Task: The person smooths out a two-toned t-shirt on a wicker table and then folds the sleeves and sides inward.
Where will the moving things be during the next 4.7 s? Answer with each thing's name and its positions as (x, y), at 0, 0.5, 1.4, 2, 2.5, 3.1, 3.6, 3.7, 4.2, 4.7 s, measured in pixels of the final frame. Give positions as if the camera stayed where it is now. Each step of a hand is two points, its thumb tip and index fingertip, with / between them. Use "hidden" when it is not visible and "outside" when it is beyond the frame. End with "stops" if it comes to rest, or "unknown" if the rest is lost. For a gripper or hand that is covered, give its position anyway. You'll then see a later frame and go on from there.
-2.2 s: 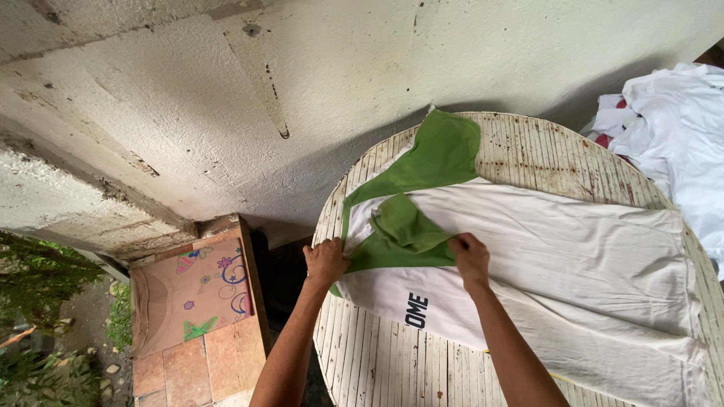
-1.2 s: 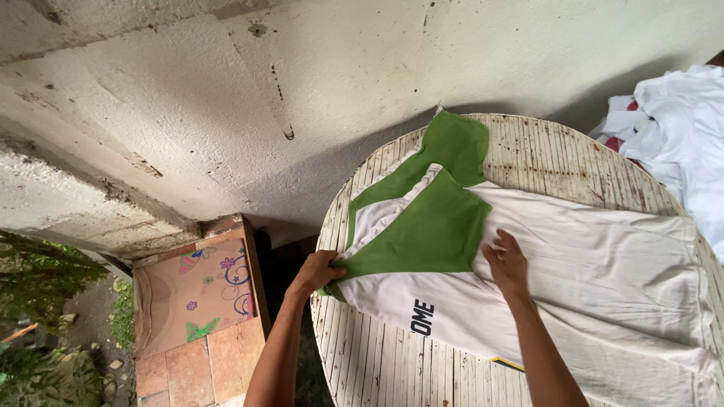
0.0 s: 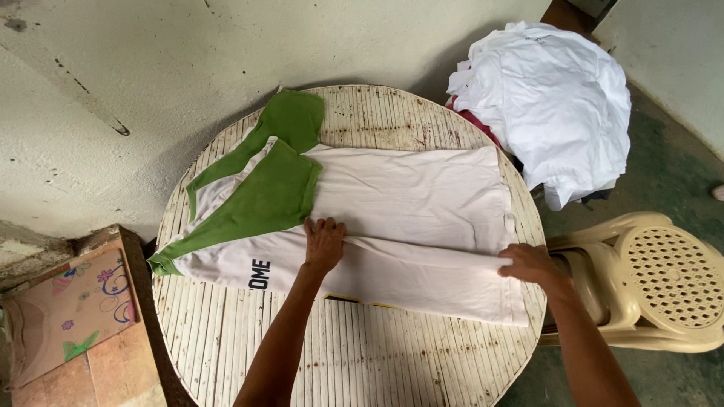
left hand: (341, 240)/(341, 234) (352, 229)/(345, 231) (442, 263)/(437, 232) (217, 251)/(201, 239) (202, 245)/(189, 247) (189, 245)/(189, 244) (192, 247)/(197, 246) (194, 253)/(195, 253) (185, 257)/(185, 257) (190, 265)/(165, 265)
right hand: (500, 274)/(500, 255) (507, 251)/(515, 251) (492, 239)/(503, 230) (503, 270)/(530, 254) (496, 275)/(515, 278) (507, 283)/(530, 272) (514, 300)/(532, 270) (509, 304)/(527, 274) (520, 294)/(528, 276) (510, 298)/(526, 276)

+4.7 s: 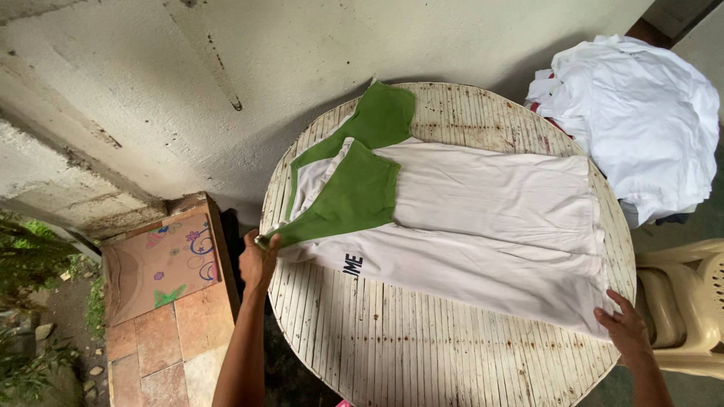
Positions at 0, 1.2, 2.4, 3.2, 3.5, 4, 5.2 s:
left hand: (278, 237)/(255, 234) (263, 241)/(261, 236) (263, 244)/(253, 242) (403, 263)/(383, 232) (450, 270)/(440, 238) (512, 299)/(498, 257) (497, 278)/(475, 245)
right hand: (589, 305)/(606, 286) (591, 310)/(598, 281) (589, 310)/(608, 279) (488, 283)/(504, 259) (547, 279)/(563, 260) (581, 260)/(587, 257) (561, 271)/(581, 251)

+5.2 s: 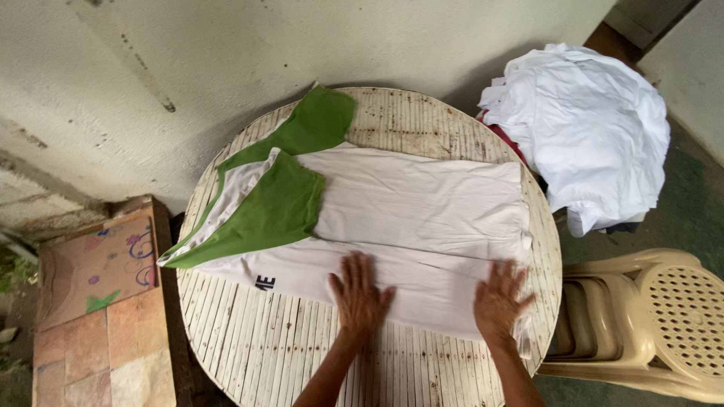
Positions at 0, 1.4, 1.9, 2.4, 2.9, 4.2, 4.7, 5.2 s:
white t-shirt with green sleeves: (358, 224) (359, 224) (352, 221) (345, 214) (339, 210) (317, 207) (317, 206) (312, 203)
left hand: (397, 287)/(373, 254) (335, 284)/(314, 256) (316, 283)/(309, 249) (227, 257)/(215, 235) (191, 256)/(192, 261) (175, 270)/(173, 258) (175, 260)/(176, 253) (181, 246)/(183, 248)
right hand: (478, 280)/(498, 260) (360, 268)/(369, 243) (319, 243)/(331, 222) (291, 242)/(295, 217) (201, 247)/(194, 241) (197, 255)/(200, 255) (193, 256)/(197, 248) (184, 255)/(185, 249)

